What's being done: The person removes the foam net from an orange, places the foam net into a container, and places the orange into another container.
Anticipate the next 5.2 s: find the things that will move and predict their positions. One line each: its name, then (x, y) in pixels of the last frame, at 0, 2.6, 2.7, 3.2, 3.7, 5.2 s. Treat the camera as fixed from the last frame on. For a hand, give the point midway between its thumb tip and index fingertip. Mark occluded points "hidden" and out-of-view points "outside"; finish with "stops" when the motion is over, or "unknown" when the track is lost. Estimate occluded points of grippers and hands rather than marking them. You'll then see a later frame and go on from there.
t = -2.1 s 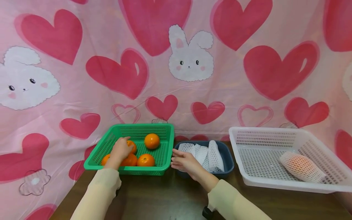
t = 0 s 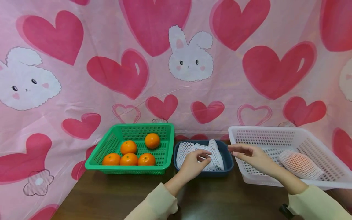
orange: (299, 163) hidden (293, 161) (288, 158) (275, 155) (235, 167)
white foam net: (301, 164) hidden (293, 161) (288, 158) (275, 156) (237, 169)
left hand: (212, 158) (243, 164) (243, 164) (242, 164) (242, 164) (224, 178)

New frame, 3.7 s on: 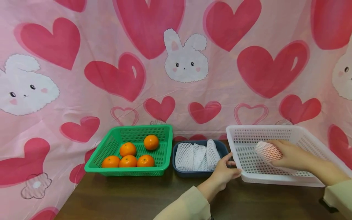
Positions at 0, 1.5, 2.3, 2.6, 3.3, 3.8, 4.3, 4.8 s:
orange: (271, 153) (231, 166) (213, 181) (209, 185) (207, 192) stops
white foam net: (271, 154) (232, 167) (214, 183) (209, 187) (206, 194) stops
left hand: (239, 163) (221, 177) (204, 188) (202, 190) (200, 191) (203, 188) (203, 188) (201, 183)
right hand: (270, 155) (228, 166) (209, 181) (204, 185) (203, 191) (206, 186) (208, 189) (206, 187)

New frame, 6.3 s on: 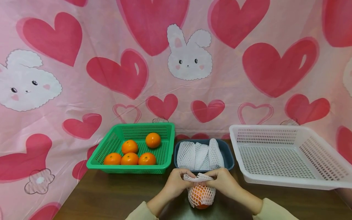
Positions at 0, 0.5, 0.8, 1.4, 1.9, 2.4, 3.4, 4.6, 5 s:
orange: (201, 196) (198, 194) (198, 195) (198, 196) (203, 197) (203, 195) (206, 197) (201, 189) (195, 181)
white foam net: (201, 189) (198, 185) (198, 185) (196, 181) (196, 171) (204, 150) (205, 155) stops
left hand: (197, 183) (198, 181) (197, 183) (200, 183) (203, 187) (206, 193) (210, 198) (207, 189) (200, 179)
right hand: (201, 184) (200, 179) (199, 179) (197, 174) (198, 162) (209, 143) (206, 155) (208, 155) (203, 152)

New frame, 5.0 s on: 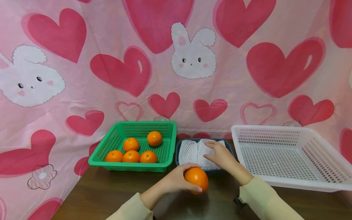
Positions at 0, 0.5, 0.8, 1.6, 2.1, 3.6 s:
orange: (196, 180) (178, 164) (166, 156) (149, 141) (145, 141) (147, 146)
left hand: (201, 179) (182, 161) (171, 153) (150, 138) (146, 138) (148, 143)
right hand: (205, 151) (190, 152) (182, 155) (172, 155) stops

